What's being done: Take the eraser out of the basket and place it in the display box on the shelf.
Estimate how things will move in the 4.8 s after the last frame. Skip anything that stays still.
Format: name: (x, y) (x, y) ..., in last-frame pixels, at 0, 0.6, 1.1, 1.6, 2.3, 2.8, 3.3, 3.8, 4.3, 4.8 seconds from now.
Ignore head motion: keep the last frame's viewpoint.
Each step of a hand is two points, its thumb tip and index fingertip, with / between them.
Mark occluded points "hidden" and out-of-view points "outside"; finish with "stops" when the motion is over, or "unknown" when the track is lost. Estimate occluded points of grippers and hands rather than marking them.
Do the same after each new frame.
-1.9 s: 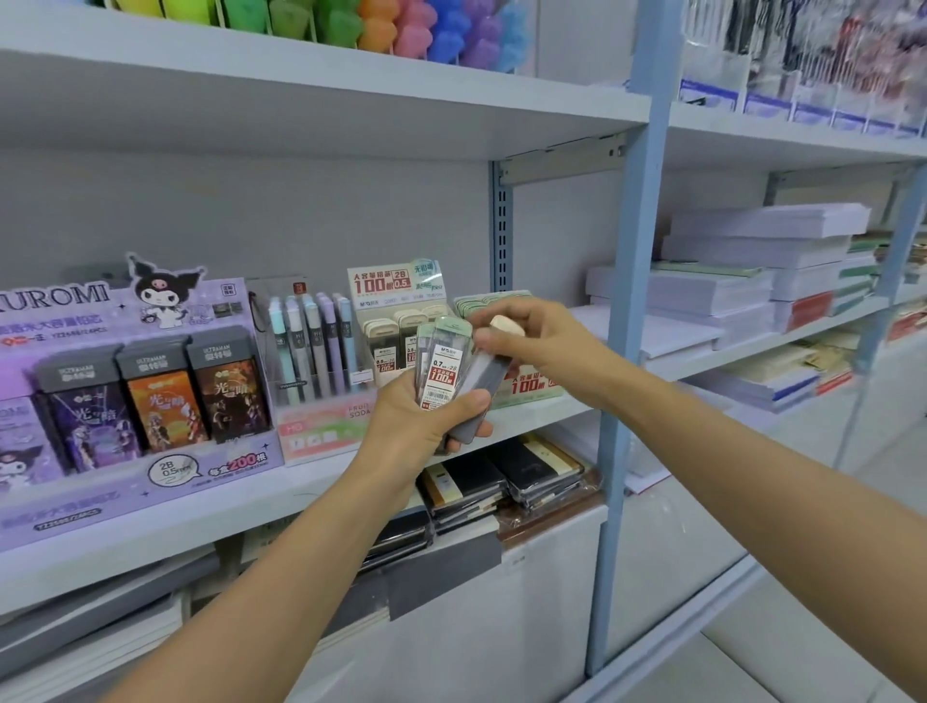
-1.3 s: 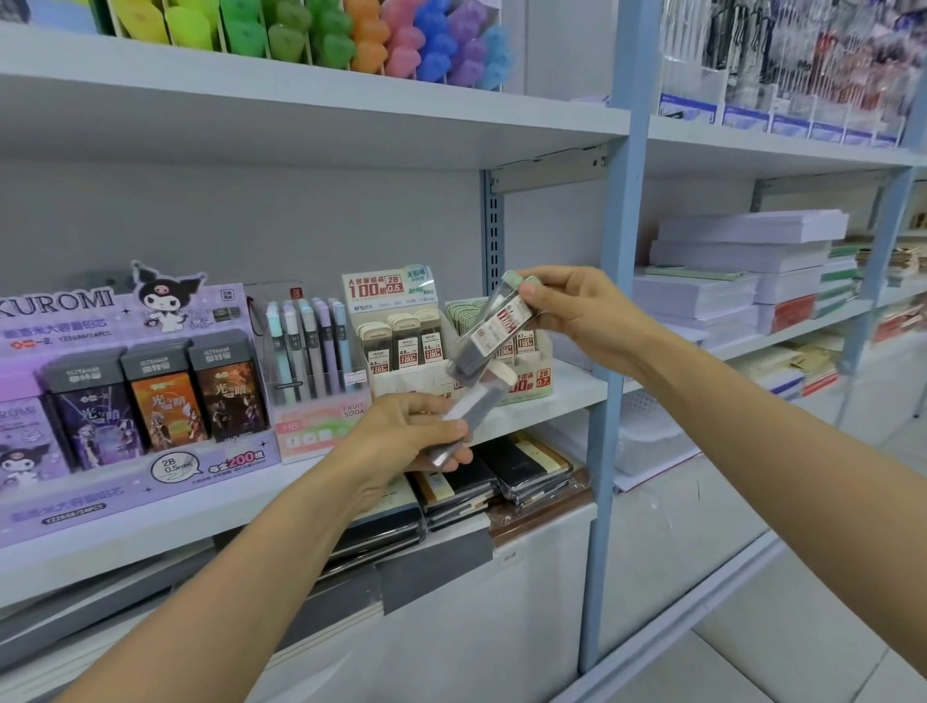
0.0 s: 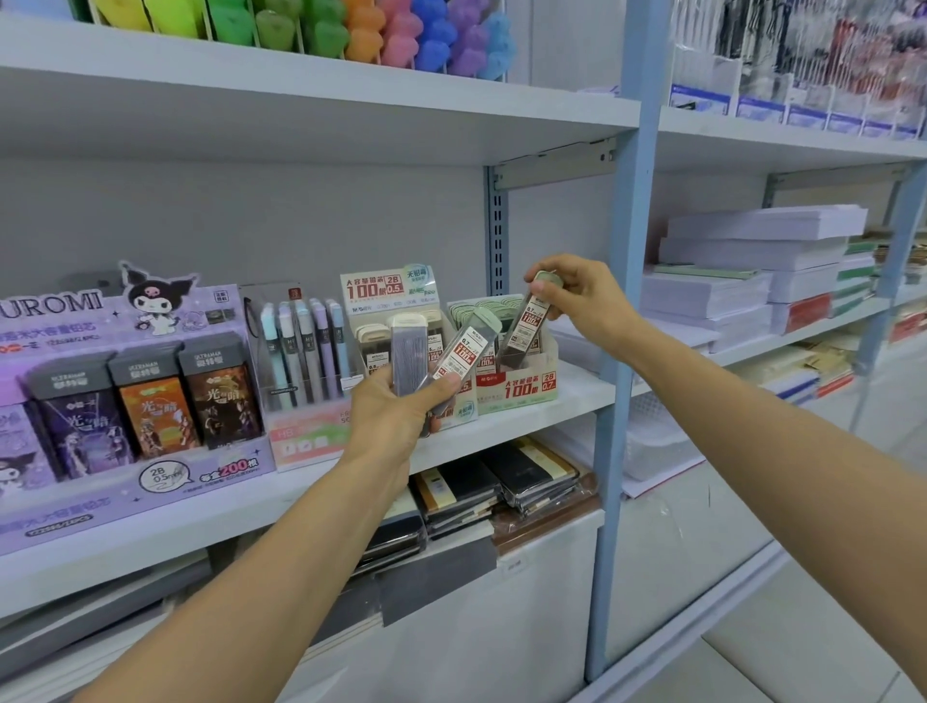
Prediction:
green-capped pencil lead case: (529, 322) (517, 335) (532, 342) hidden hidden hidden hidden hidden hidden hidden
green-capped pencil lead case: (462, 357) (466, 354) (497, 335) (524, 321) hidden hidden hidden hidden hidden hidden
cream-capped pencil lead case: (410, 362) (414, 361) (442, 350) (431, 359) (450, 372) (449, 371) (441, 321) (391, 352) (375, 357) (385, 385)
left hand: (458, 371)/(435, 360) (462, 370)/(441, 362) (486, 356)/(472, 351) (442, 357)/(446, 348) (457, 371)/(464, 368) (431, 380)/(441, 363) (390, 434)/(397, 365) (357, 447)/(372, 382) (362, 445)/(374, 376) (355, 510)/(369, 470)
right hand: (535, 285)/(528, 282) (513, 312)/(501, 305) (513, 304)/(507, 307) (530, 287)/(520, 281) (475, 347)/(451, 308) (459, 324)/(445, 329) (454, 283)/(445, 287) (391, 313)/(384, 322) (377, 333)/(371, 307) (409, 414)/(397, 423)

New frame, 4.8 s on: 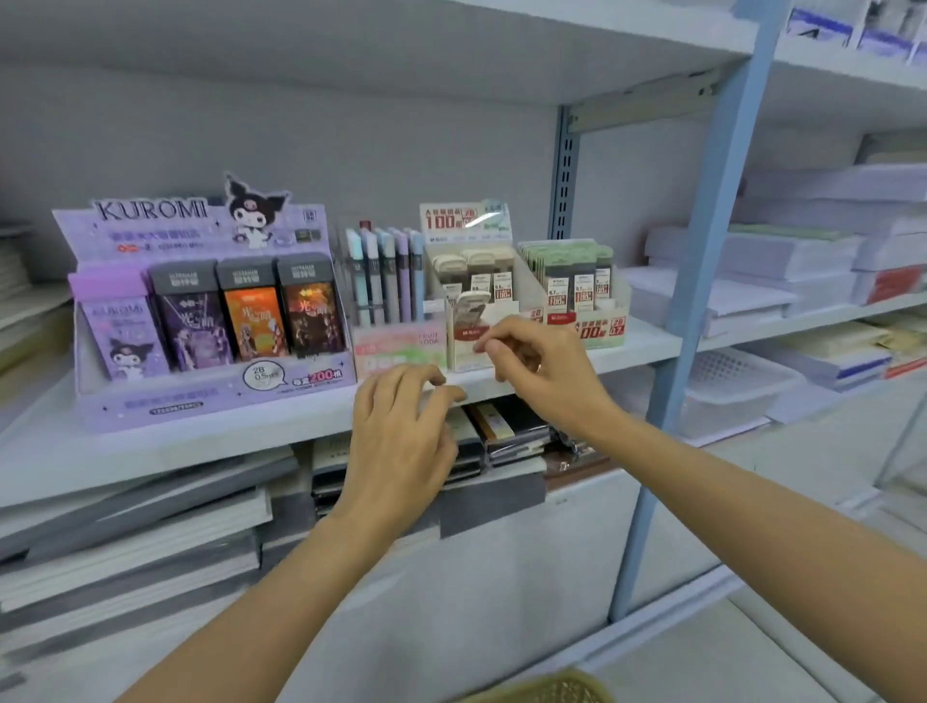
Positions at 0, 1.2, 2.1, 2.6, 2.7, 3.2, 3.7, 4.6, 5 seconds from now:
pale blue pen: hidden (480, 662) (480, 662) outside outside outside (468, 604) (479, 315) (430, 242)
purple and yellow pen: hidden outside outside outside outside outside (453, 619) (412, 337) (318, 252)
purple and yellow pen: hidden outside outside outside outside outside (425, 608) (381, 349) (301, 259)
purple and yellow pen: hidden outside outside outside outside outside (412, 616) (360, 361) (282, 269)
left hand: (431, 428)/(447, 393) outside outside outside outside outside (452, 638)/(444, 652) (411, 366)/(421, 398) (324, 282)/(348, 279)
right hand: (490, 341)/(478, 349) outside outside outside outside outside (498, 546)/(489, 545) (519, 255)/(500, 244) (458, 199)/(447, 190)

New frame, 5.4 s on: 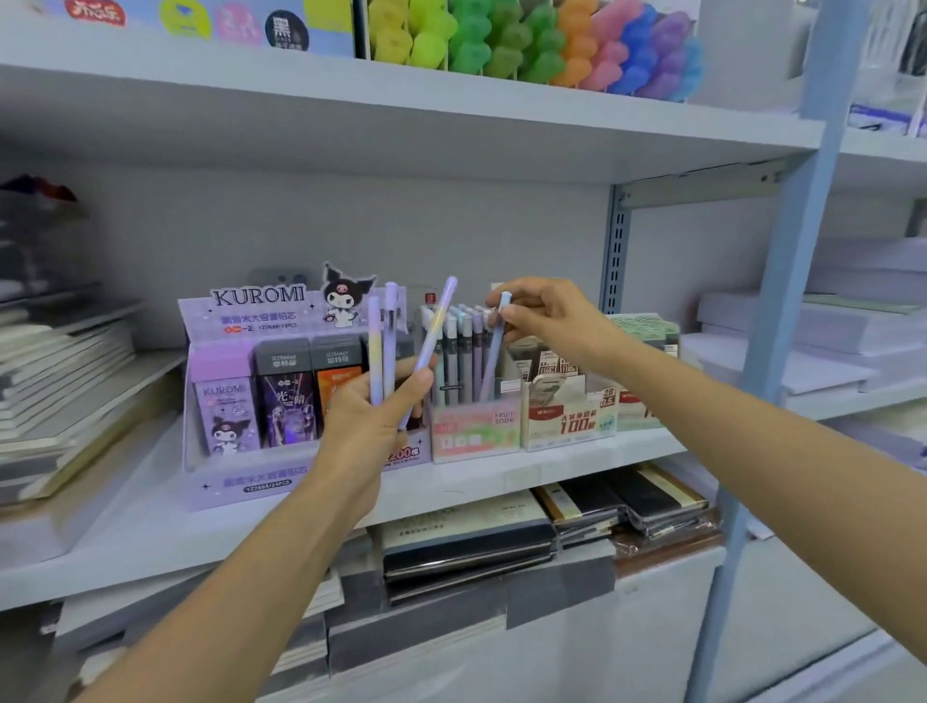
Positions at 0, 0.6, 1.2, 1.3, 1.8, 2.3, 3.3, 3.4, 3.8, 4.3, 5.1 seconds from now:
pale blue pen: (495, 345) (481, 360) (498, 372) (498, 372) hidden hidden hidden hidden hidden hidden hidden
purple and yellow pen: (430, 344) (428, 352) (450, 349) (446, 351) (492, 412) (540, 316) (497, 359) (498, 363) hidden hidden hidden
purple and yellow pen: (390, 348) (385, 353) (365, 346) (343, 339) (414, 346) (438, 344) (437, 375) (441, 372) (477, 368) (474, 325) (442, 366)
purple and yellow pen: (375, 357) (366, 361) (353, 356) (334, 353) (397, 354) (415, 350) (407, 372) (411, 370) (443, 376) (362, 372) (398, 380)
left hand: (425, 371)/(430, 362) (426, 377)/(426, 365) (436, 375)/(432, 355) (420, 363)/(416, 350) (481, 378)/(469, 366) (437, 352)/(447, 357) (429, 383)/(452, 383) (432, 384)/(456, 384) (462, 392)/(480, 389) (375, 388)/(379, 407) (389, 404)/(409, 406)
right hand: (506, 311)/(491, 300) (481, 322)/(483, 317) (514, 312)/(512, 312) (512, 357)/(510, 361) (506, 356)/(491, 353) (554, 261)/(543, 236) (498, 318)/(497, 310) (498, 298)/(496, 288) (487, 342)/(481, 334) (501, 279)/(494, 275) (441, 335)/(439, 325)

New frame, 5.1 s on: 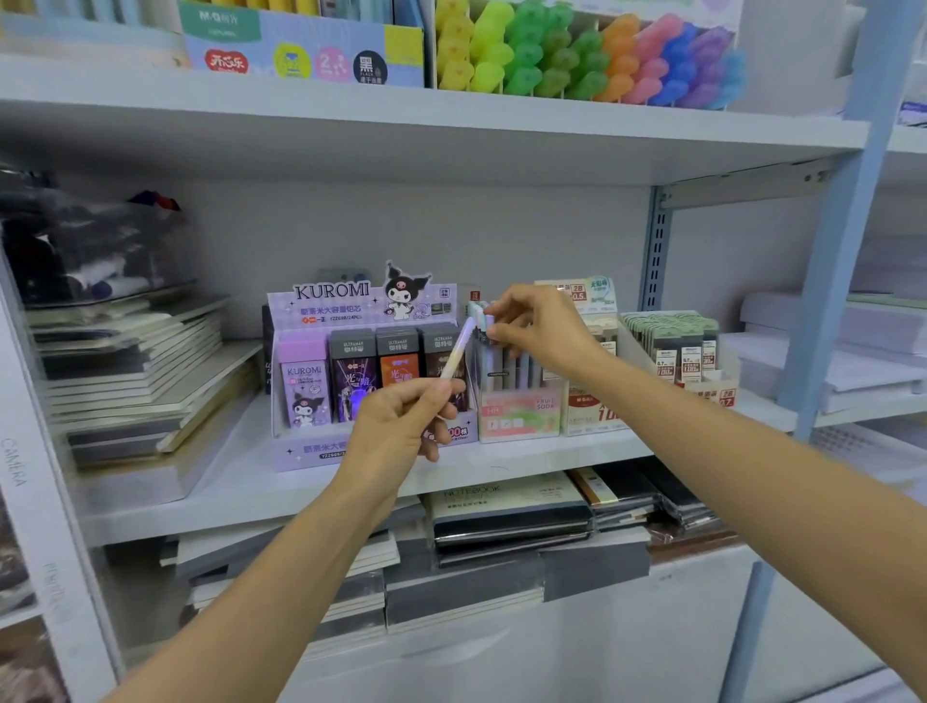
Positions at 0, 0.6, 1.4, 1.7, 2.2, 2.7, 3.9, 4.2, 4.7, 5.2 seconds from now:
purple and yellow pen: (453, 364) (473, 371) (514, 406) (536, 314) (520, 344) (502, 348) hidden hidden hidden hidden
left hand: (445, 384)/(463, 386) (476, 389)/(478, 371) (528, 388)/(504, 398) (507, 396)/(490, 358) (494, 444)/(490, 362) (480, 443)/(477, 368) (358, 458)/(348, 417) (359, 477)/(351, 454) (352, 374)/(328, 332) (376, 371)/(348, 332)
right hand: (489, 327)/(487, 318) (538, 359)/(529, 357) (500, 344)/(491, 336) (560, 265)/(554, 255) (531, 306)/(524, 303) (502, 310)/(499, 295) (408, 419)/(400, 378) (417, 447)/(414, 422) (400, 339)/(417, 329) (498, 324)/(487, 290)

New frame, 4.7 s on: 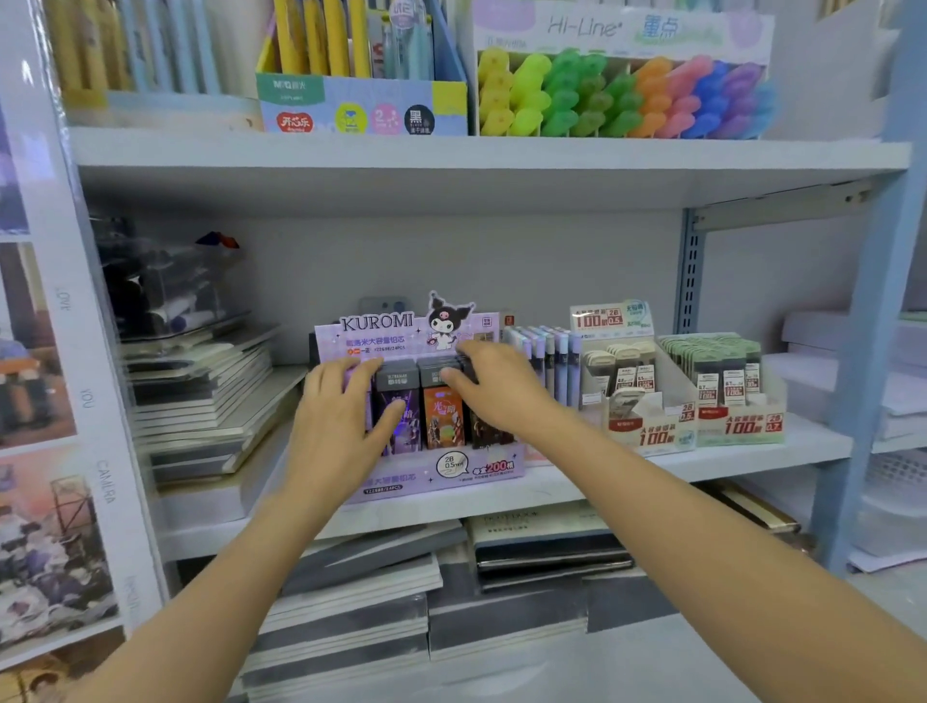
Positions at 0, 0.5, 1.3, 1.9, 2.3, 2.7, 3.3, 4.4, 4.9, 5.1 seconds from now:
left hand: (398, 400)/(375, 359) (421, 397)/(394, 359) (636, 412)/(609, 373) (649, 422)/(602, 367) (653, 411)/(603, 365) (653, 414)/(602, 369) (639, 423)/(596, 380) (623, 436)/(613, 410) (634, 429)/(614, 391) (644, 422)/(620, 388)
right hand: (443, 366)/(457, 355) (539, 351)/(527, 318) (666, 407)/(655, 400) (625, 364)/(618, 357) (608, 351)/(596, 344) (604, 365)/(593, 350) (607, 363)/(594, 335) (610, 369)/(603, 351) (650, 352)/(639, 329) (642, 355)/(637, 341)

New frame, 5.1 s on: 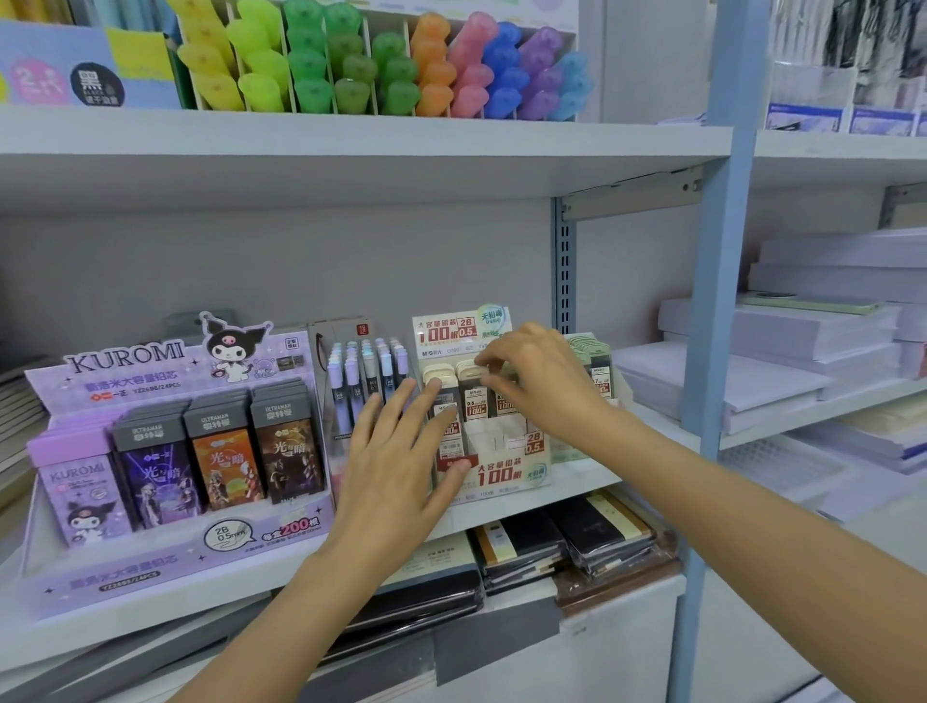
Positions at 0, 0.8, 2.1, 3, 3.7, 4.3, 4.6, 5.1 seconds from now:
cream-capped pencil lead case: (448, 425) (448, 425) (444, 425) (523, 360) (501, 390) stops
left hand: (467, 454)/(451, 412) (471, 455)/(454, 422) (460, 464)/(438, 425) (460, 470)/(453, 449) (482, 431)/(449, 357) (432, 481)/(403, 417) (454, 467)/(426, 407) (546, 446)/(516, 396)
right hand: (476, 370)/(476, 353) (506, 387)/(498, 361) (434, 391)/(438, 372) (535, 330)/(535, 319) (491, 382)/(484, 353) (490, 446)/(485, 439) (518, 414)/(501, 372) (586, 388)/(585, 350)

